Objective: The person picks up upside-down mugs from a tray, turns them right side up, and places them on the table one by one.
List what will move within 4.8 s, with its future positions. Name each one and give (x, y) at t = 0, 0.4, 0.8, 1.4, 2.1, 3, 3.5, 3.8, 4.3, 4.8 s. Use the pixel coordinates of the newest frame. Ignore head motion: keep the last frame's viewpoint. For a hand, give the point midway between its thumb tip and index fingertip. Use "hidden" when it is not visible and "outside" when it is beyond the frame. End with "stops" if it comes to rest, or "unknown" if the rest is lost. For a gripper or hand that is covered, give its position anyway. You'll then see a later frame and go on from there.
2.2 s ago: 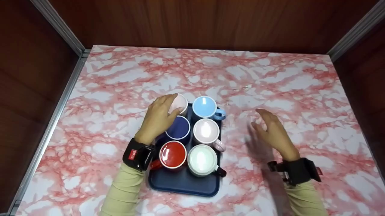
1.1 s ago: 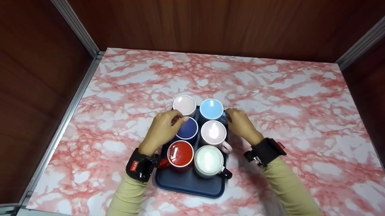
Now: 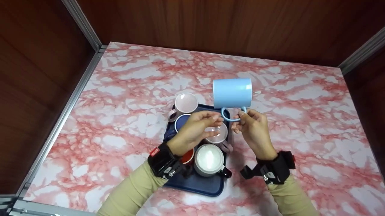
light blue mug: (232, 94) (224, 97) (228, 95) (226, 84) (211, 84) (211, 85) (209, 86) (208, 87) (209, 87) (214, 91)
left hand: (222, 115) (227, 108) (216, 113) (219, 95) (215, 90) (212, 94) (209, 93) (210, 92) (215, 97) (200, 94)
right hand: (242, 112) (231, 114) (234, 114) (230, 112) (252, 118) (250, 119) (248, 119) (249, 120) stops

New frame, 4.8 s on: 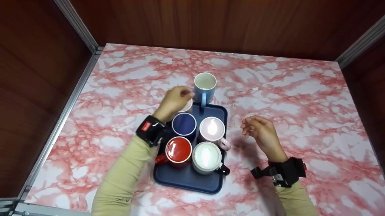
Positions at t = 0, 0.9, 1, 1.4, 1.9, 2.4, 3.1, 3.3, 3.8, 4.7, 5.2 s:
pale pink mug: (184, 105) (184, 105) (184, 105) (181, 104) (180, 103) (179, 100) (188, 94) (200, 98) (223, 111) (229, 111) (233, 109)
left hand: (196, 92) (173, 111) (173, 112) (175, 114) (175, 110) (175, 104) (181, 101) (191, 106) (215, 117) (221, 122) (225, 121)
right hand: (247, 118) (241, 131) (242, 132) (246, 135) (243, 134) (240, 132) (227, 130) (227, 127) (227, 126) (235, 127) (231, 130)

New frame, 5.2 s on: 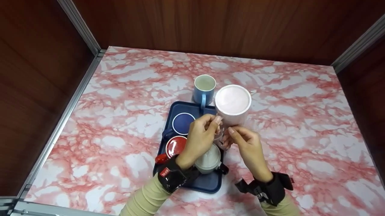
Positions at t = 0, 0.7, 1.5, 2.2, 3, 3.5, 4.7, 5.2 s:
pale pink mug: (232, 106) (239, 104) (246, 109) (246, 96) (233, 92) (224, 92) stops
left hand: (224, 120) (230, 122) (231, 123) (179, 116) (160, 140) (162, 143) (174, 128) (175, 129)
right hand: (230, 129) (236, 126) (247, 129) (253, 113) (240, 103) (230, 102) (243, 114) (239, 123)

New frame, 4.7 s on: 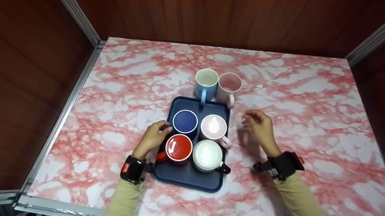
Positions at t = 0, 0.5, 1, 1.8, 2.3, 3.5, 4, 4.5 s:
pale pink mug: (214, 128) (214, 128) (214, 128) (214, 128) (214, 128) (213, 129) (218, 120) (228, 112)
left hand: (175, 126) (175, 127) (179, 123) (175, 125) (175, 122) (175, 122) (192, 125) (215, 128)
right hand: (248, 112) (242, 121) (242, 128) (237, 129) (228, 137) (229, 136) (236, 131) (245, 130)

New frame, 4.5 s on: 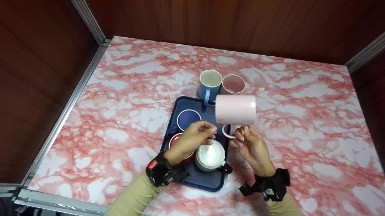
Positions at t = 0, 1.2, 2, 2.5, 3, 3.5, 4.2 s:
pale pink mug: (235, 110) (256, 109) (257, 105) (253, 102) (253, 97) (254, 92) (254, 92)
left hand: (219, 127) (253, 122) (259, 113) (257, 113) (257, 110) (259, 103) (258, 109)
right hand: (249, 130) (246, 129) (265, 132) (262, 129) (262, 130) (264, 128) (258, 129)

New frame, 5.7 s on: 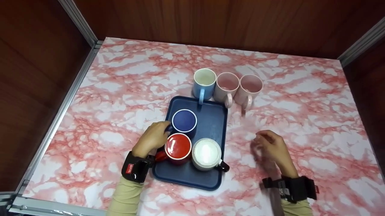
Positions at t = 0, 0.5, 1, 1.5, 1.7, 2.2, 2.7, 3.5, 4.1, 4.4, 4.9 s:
dark blue mug: (184, 122) (184, 122) (189, 119) (190, 109) (194, 107) (222, 111) (235, 109) (258, 115) (282, 112) (278, 109) (281, 104)
left hand: (173, 127) (175, 127) (179, 119) (180, 108) (183, 108) (206, 112) (217, 117) (213, 122) (183, 128) (176, 129) (170, 129)
right hand: (260, 133) (255, 132) (251, 129) (245, 130) (241, 132) (220, 140) (228, 132) (256, 136) (280, 129) (278, 126) (278, 117)

